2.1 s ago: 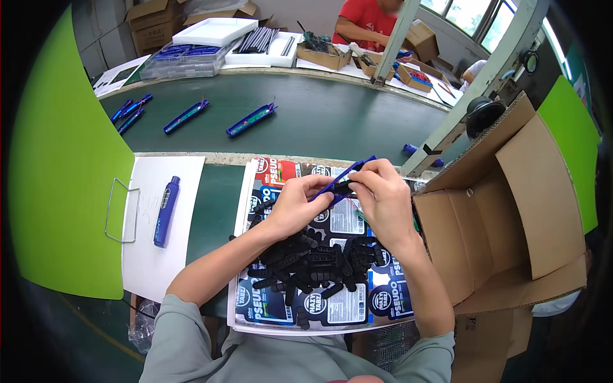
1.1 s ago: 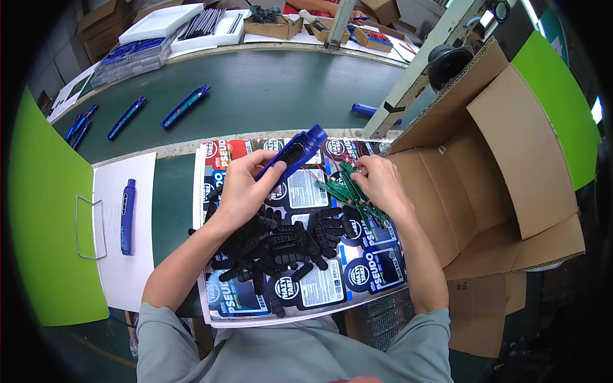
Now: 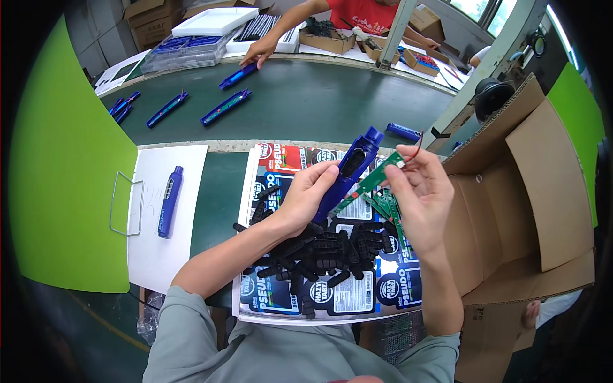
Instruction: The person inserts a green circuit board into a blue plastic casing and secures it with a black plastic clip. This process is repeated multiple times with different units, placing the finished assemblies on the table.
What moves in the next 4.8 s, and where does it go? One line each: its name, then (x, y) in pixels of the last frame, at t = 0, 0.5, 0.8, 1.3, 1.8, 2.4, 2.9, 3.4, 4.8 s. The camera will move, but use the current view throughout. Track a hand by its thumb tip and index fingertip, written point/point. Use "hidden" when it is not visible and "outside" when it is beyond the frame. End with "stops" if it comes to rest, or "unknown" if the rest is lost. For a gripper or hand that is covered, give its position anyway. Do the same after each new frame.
blue plastic casing: (349, 172) (349, 168) (355, 178) (370, 167) (305, 107) (298, 97) (227, 105) stops
blue plastic casing: (404, 132) (404, 132) (404, 132) (404, 132) (404, 132) (404, 132) (392, 112) (389, 143) (343, 160)
green circuit board: (369, 182) (347, 183) (350, 182) (367, 168) (306, 107) (264, 105) (229, 105) stops
black plastic clip: hidden hidden hidden hidden hidden (320, 221) (366, 196) (374, 150) (352, 162)
left hand: (336, 166)/(350, 165) (335, 166)/(350, 162) (341, 172)/(355, 167) (346, 183)/(352, 168) (293, 111)/(295, 106) (293, 101)/(296, 93) (369, 129)/(373, 120) (361, 166)/(366, 155) (344, 172)/(347, 166)
right hand: (390, 170)/(395, 148) (367, 173)/(371, 157) (367, 171)/(375, 153) (362, 167)/(381, 140) (329, 224)/(326, 214) (325, 229)/(325, 221) (370, 197)/(367, 181) (385, 149)/(390, 145) (407, 165)/(410, 156)

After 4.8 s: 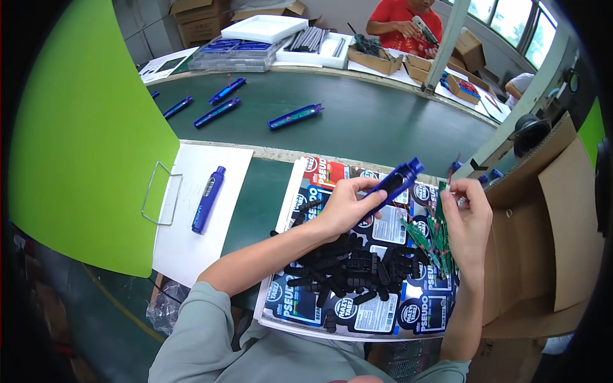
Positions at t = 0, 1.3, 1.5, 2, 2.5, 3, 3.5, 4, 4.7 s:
blue plastic casing: (391, 188) (436, 191) (445, 190) (401, 176) (394, 172) (387, 164) (392, 117) (339, 105) (339, 105)
blue plastic casing: hidden (441, 162) (441, 162) (441, 162) (441, 162) (441, 162) (441, 162) (441, 162) (418, 165)
green circuit board: (442, 199) (449, 192) (456, 190) (403, 172) (399, 168) (389, 160) (394, 116) (340, 105) (340, 105)
black plastic clip: hidden hidden hidden hidden hidden hidden (410, 252) (419, 260) (424, 246)
left hand: (382, 194)/(385, 187) (400, 203)/(405, 191) (399, 202)/(405, 192) (364, 176)/(369, 169) (365, 167)/(372, 161) (360, 172)/(365, 165) (369, 135)/(368, 131) (410, 152)/(416, 141) (408, 168)/(413, 170)
right hand: (444, 194)/(447, 186) (415, 190)/(439, 169) (414, 190)/(446, 166) (525, 343)/(458, 365) unknown

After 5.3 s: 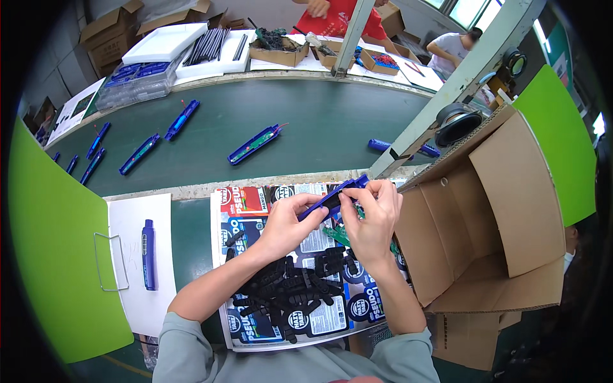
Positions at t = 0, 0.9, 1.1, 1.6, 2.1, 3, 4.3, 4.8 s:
blue plastic casing: (332, 197) (305, 195) (307, 193) (312, 198) (315, 197) (315, 196) (277, 169) (268, 142)
green circuit board: hidden hidden (380, 215) (335, 221) (315, 217) (312, 195) (277, 166) (270, 141)
black plastic clip: (332, 200) (304, 193) (304, 191) (312, 192) (311, 192) hidden hidden hidden
left hand: (324, 212)/(323, 202) (294, 205)/(295, 202) (296, 203)/(299, 199) (289, 200)/(304, 192) (290, 202)/(306, 193) (300, 213)/(305, 199) (269, 180)/(272, 166) (258, 147)/(260, 138)
right hand: (342, 199)/(349, 193) (350, 233)/(350, 229) (371, 215)/(372, 202) (338, 219)/(353, 199) (321, 211)/(327, 197) (316, 198)/(347, 168) (271, 261)/(265, 249) (273, 259)/(271, 248)

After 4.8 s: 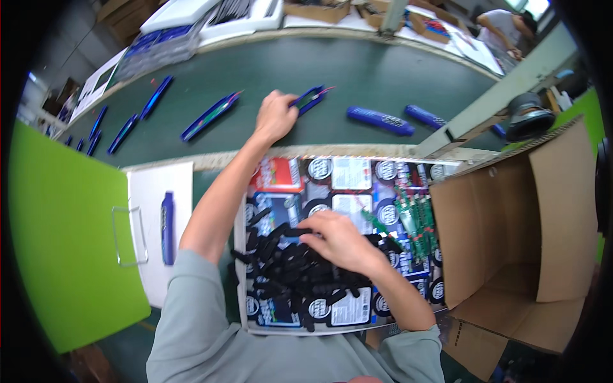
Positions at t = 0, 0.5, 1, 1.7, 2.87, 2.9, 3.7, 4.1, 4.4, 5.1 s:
blue plastic casing: (305, 101) (270, 104) stops
blue plastic casing: (380, 121) (380, 121) (371, 143) (357, 176) (339, 172) (338, 174) (331, 191) (333, 191) (338, 195) (347, 198)
green circuit board: (306, 101) (271, 104) stops
green circuit board: (379, 226) (379, 226) (379, 226) (379, 226) (373, 218) (373, 218) (334, 225) (317, 224) (319, 219) (344, 199)
black plastic clip: (297, 232) (306, 235) (401, 191) (394, 189) (345, 168) (346, 169) (344, 177) (346, 179) (348, 177) hidden
left hand: (292, 108)/(295, 99) (364, 126)/(373, 108) (362, 152)/(368, 145) (349, 189)/(358, 173) (334, 181)/(338, 166) (336, 182)/(341, 166) (325, 186)/(342, 170) (328, 188)/(343, 172) (329, 193)/(345, 175) (337, 209)/(347, 184)
right hand: (303, 240)/(301, 228) (315, 238)/(309, 228) (402, 198)/(400, 181) (399, 193)/(405, 178) (377, 217)/(380, 209) (378, 219)/(381, 210) (379, 203)/(388, 183) (355, 202)/(360, 187) (357, 196)/(361, 179) (355, 189)/(385, 163)

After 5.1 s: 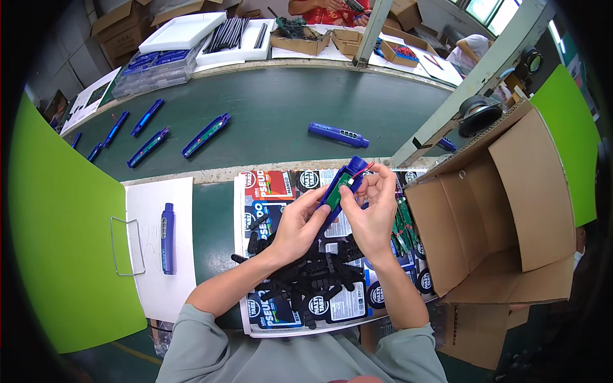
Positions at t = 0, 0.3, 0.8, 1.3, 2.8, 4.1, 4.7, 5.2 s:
blue plastic casing: (338, 191) (339, 190) (278, 121) (278, 121) (192, 130) stops
blue plastic casing: (338, 135) (338, 135) (338, 135) (338, 135) (372, 181) (338, 181) stops
green circuit board: (336, 191) (337, 191) (279, 119) (279, 121) (193, 130) stops
green circuit board: hidden hidden hidden hidden hidden (381, 201) (346, 202) (342, 204)
black plastic clip: hidden hidden hidden (299, 239) (366, 185) (342, 180) (349, 179) (349, 181)
left hand: (328, 209)/(335, 188) (325, 206)/(329, 184) (269, 125)/(272, 115) (266, 129)/(269, 119) (354, 194)/(354, 188) (337, 190)/(341, 179) (331, 185)/(344, 178) (332, 186)/(346, 176)
right hand: (343, 189)/(365, 166) (340, 186)/(361, 165) (324, 230)/(325, 221) (301, 246)/(306, 234) (370, 186)/(381, 180) (393, 193)/(399, 170) (361, 196)/(366, 182) (359, 198)/(365, 183)

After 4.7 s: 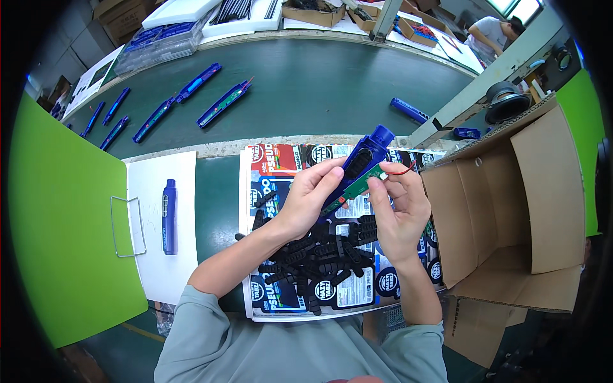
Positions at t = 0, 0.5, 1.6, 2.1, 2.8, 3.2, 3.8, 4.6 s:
blue plastic casing: (355, 167) (356, 169) (357, 180) (362, 178) (365, 178) (318, 113) (301, 93) (289, 93)
blue plastic casing: (409, 110) (409, 110) (409, 110) (409, 110) (409, 110) (409, 110) (409, 110) (397, 115)
green circuit board: (354, 189) (351, 192) (350, 191) (363, 179) (365, 178) (320, 111) (302, 92) (290, 93)
left hand: (338, 168)/(353, 160) (340, 169)/(354, 159) (341, 173)/(356, 164) (351, 185)/(360, 170) (347, 189)/(356, 173) (307, 123)/(311, 111) (289, 96)/(291, 82) (362, 127)/(365, 117)
right hand: (371, 182)/(379, 167) (370, 185)/(377, 169) (367, 180)/(370, 163) (369, 177)/(384, 155) (363, 173)/(376, 160) (375, 206)/(376, 194) (372, 216)/(369, 205) (405, 182)/(411, 173)

